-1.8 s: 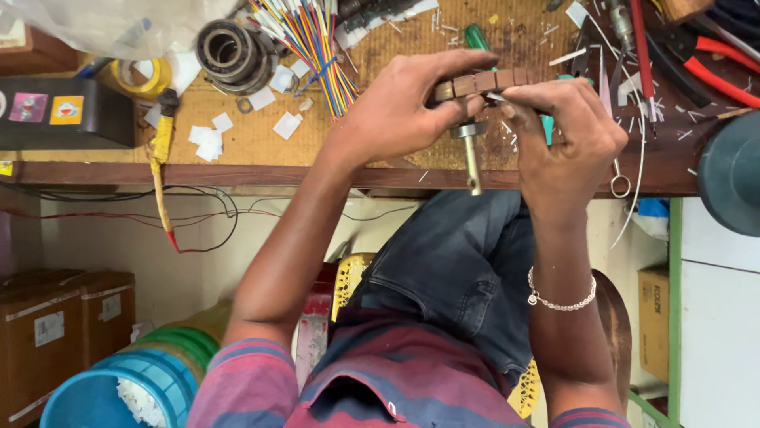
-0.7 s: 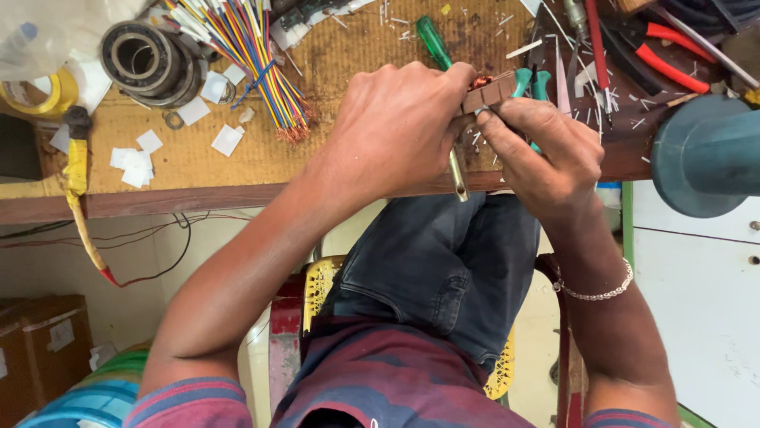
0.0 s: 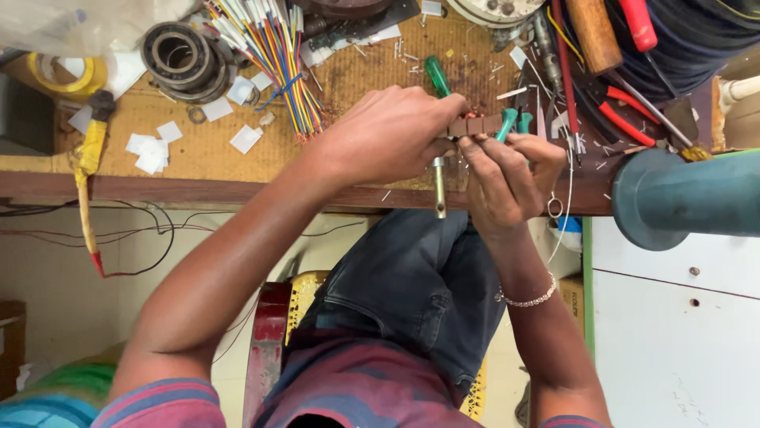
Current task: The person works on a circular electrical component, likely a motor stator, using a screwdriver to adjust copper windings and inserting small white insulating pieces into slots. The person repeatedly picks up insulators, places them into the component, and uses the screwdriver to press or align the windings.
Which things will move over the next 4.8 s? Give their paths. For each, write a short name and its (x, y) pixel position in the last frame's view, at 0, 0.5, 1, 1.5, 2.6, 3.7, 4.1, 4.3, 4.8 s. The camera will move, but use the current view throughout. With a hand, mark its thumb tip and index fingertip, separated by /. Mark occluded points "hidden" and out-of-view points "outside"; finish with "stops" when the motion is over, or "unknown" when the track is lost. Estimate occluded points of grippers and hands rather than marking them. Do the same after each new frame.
round motor stator with copper windings and shaft: (465, 126) (448, 164) (450, 155) (450, 153) (447, 149) (461, 151) stops
green-handled screwdriver: (437, 77) (437, 77) (437, 77) (437, 77) (437, 77) (579, 56) (589, 200) (571, 200) (548, 201)
left hand: (449, 152)/(448, 120) (429, 186)/(461, 128) (447, 189)/(443, 136) (443, 184)/(441, 143) (454, 182)/(444, 151) (438, 188)/(460, 145) (447, 191)/(465, 148) (449, 192)/(466, 149) (443, 186)/(472, 144)
right hand: (466, 146)/(470, 145) (449, 172)/(477, 147) (454, 172)/(478, 148) (454, 166)/(473, 147) (465, 165)/(475, 152) (538, 92)/(570, 62) (562, 201)/(606, 197) (543, 199)/(585, 197) (516, 194)/(558, 199)

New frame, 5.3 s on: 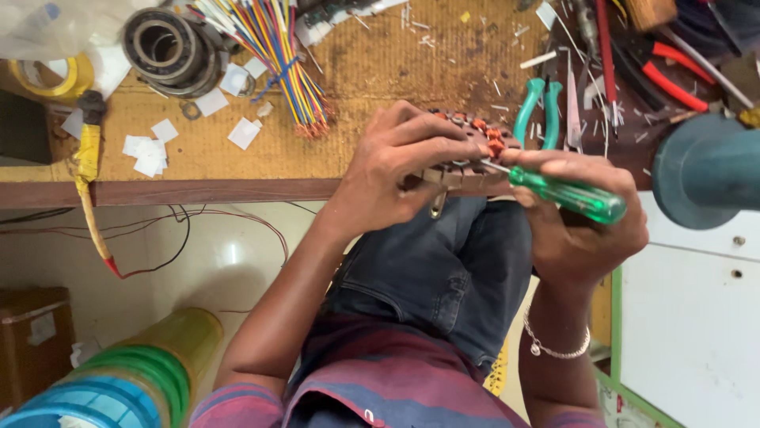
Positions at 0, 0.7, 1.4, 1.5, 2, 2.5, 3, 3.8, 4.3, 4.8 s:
round motor stator with copper windings and shaft: (463, 152) (478, 162) (481, 157) (477, 159) (483, 157) (481, 155) (485, 152) (468, 121) (482, 122) (481, 109)
green-handled screwdriver: (556, 190) (565, 250) (522, 273) (530, 258) (550, 251) (576, 245) (626, 239) (639, 156) (636, 103) (625, 146)
left hand: (440, 182)/(479, 148) (450, 182)/(482, 156) (453, 184)/(492, 156) (455, 185)/(494, 157) (460, 189)/(501, 163) (463, 190)/(492, 159) (459, 179)/(477, 157) (458, 145)/(473, 98) (480, 137)/(516, 73) (474, 132)/(503, 79)
right hand: (524, 182)/(561, 179) (539, 231)/(582, 228) (493, 238)/(516, 232) (495, 235)/(516, 231) (502, 227)/(528, 218) (541, 235)/(557, 220) (615, 238)/(612, 211) (596, 155)/(604, 122) (576, 107)/(591, 91) (583, 141)/(587, 121)

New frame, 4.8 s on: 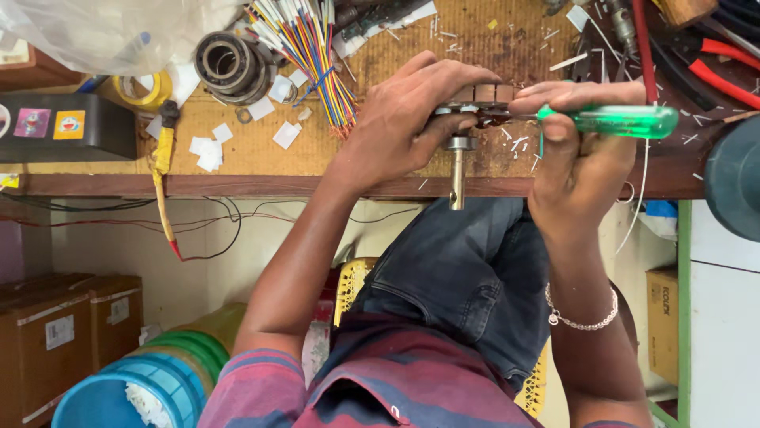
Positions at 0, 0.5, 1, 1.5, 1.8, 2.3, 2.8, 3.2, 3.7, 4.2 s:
round motor stator with copper windings and shaft: (473, 101) (469, 101) (466, 107) (462, 101) (459, 118) (468, 110) (463, 121) stops
green-handled screwdriver: (594, 120) (621, 102) (600, 125) (548, 183) (675, 96) (498, 51) stops
left hand: (469, 123)/(489, 72) (461, 121)/(477, 78) (455, 128)/(474, 82) (449, 122)/(458, 77) (451, 136)/(468, 96) (450, 138)/(472, 102) (443, 142)/(461, 103) (445, 147)/(463, 100) (443, 141)/(453, 109) (457, 140)/(455, 109)
right hand: (552, 115)/(565, 104) (594, 102)/(601, 86) (556, 114)/(578, 101) (511, 156)/(541, 148) (620, 96)/(620, 85) (523, 105)/(532, 78) (485, 142)/(478, 84) (481, 148)/(473, 92) stops

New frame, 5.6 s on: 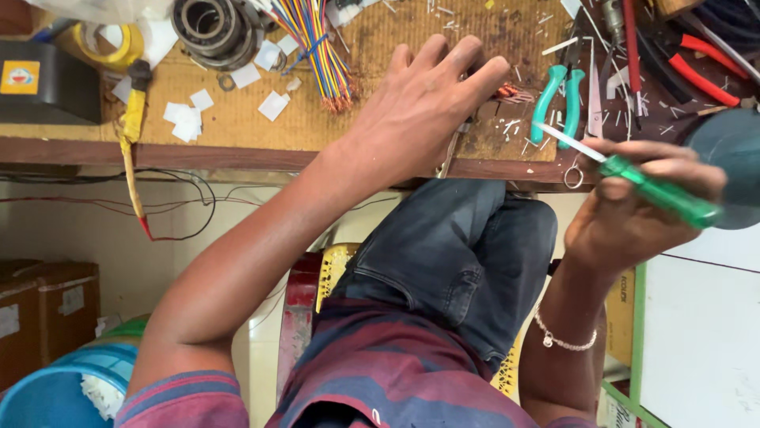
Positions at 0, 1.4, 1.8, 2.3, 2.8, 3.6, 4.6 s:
round motor stator with copper windings and shaft: (475, 97) (454, 103) (456, 105) (455, 107) (455, 104) (473, 100) (480, 80)
green-handled screwdriver: (641, 184) (537, 157) (573, 175) (540, 170) (553, 178) (547, 176) (587, 73)
left hand: (449, 112)/(497, 67) (457, 111)/(489, 71) (452, 112)/(487, 69) (452, 115)/(487, 73) (464, 125)/(489, 73) (464, 115)/(488, 75) (454, 132)/(468, 83)
right hand: (613, 170)/(663, 157) (509, 144)/(536, 128) (539, 150)/(582, 149) (510, 145)/(541, 140) (525, 151)/(559, 149) (516, 152)/(540, 148) (575, 67)/(579, 45)

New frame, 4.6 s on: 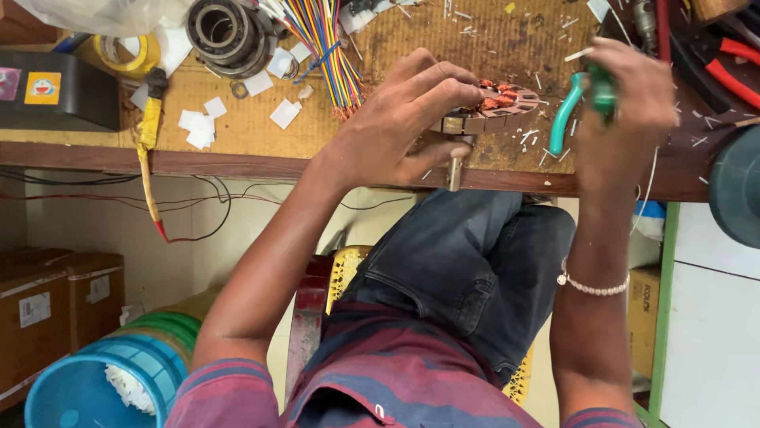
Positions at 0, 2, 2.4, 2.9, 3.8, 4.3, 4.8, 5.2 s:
round motor stator with copper windings and shaft: (477, 105) (464, 115) stops
green-handled screwdriver: (601, 90) (552, 92) stops
metal scissors: (584, 112) (584, 112) (584, 112) (632, 146) (523, 266) (515, 266) (628, 197) (626, 144)
small white insulating paper piece: (188, 112) (188, 112) (219, 178) (284, 169) (543, 225) (536, 224) (527, 241) (521, 254)
left hand: (458, 146)/(473, 98) (276, 129)/(226, 94) (229, 194)/(216, 181) (275, 173)/(271, 162) (527, 218)/(527, 215) (526, 217)/(521, 217) (510, 240)/(520, 227) (511, 249)/(512, 242)
right hand: (592, 78)/(596, 56) (602, 169)/(600, 157) (585, 144)/(592, 138) (599, 208)/(645, 170) (481, 341)/(470, 283) (479, 330)/(468, 286) (581, 247)/(611, 218) (613, 190)/(609, 168)

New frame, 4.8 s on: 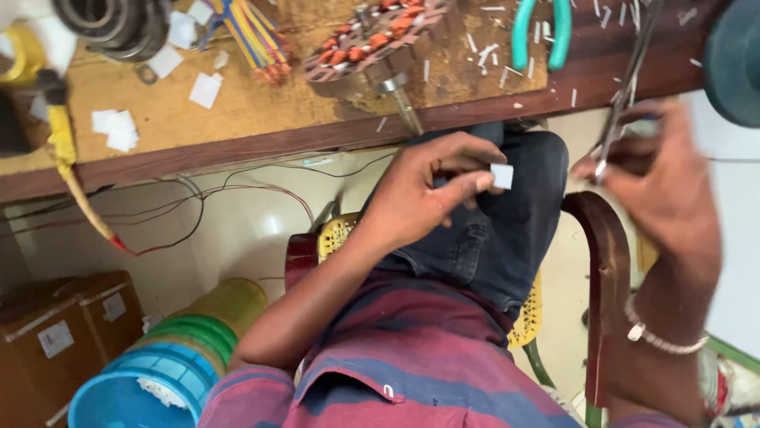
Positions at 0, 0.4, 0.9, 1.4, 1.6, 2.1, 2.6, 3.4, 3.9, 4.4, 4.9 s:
round motor stator with copper windings and shaft: (380, 45) (380, 45) (380, 45) (380, 45) (380, 45) (380, 45) (380, 45) (380, 45) (380, 45) (380, 45) (421, 28)
metal scissors: (621, 101) (610, 30) stops
small white insulating paper piece: (501, 176) (498, 191) (500, 185) (497, 174) (506, 165) (536, 175) (502, 183) (496, 194) (498, 225) (541, 196) (568, 119)
left hand: (486, 178)/(498, 161) (490, 189)/(491, 180) (489, 183)/(488, 173) (484, 179)/(476, 176) (489, 176)/(484, 166) (520, 179)/(529, 157) (486, 188)/(486, 176) (475, 197)/(478, 175) (484, 242)/(496, 207) (475, 227)/(483, 177) (395, 60)/(407, 3)
right hand: (577, 171)/(609, 131) (604, 96)/(596, 70) (502, 178)/(514, 170) (497, 167)/(506, 165) (505, 155)/(506, 161) (539, 164)/(550, 153) (495, 180)/(515, 176) (491, 186)/(511, 175) (507, 208)/(504, 197) (547, 195)/(539, 189) (567, 112)/(588, 110)

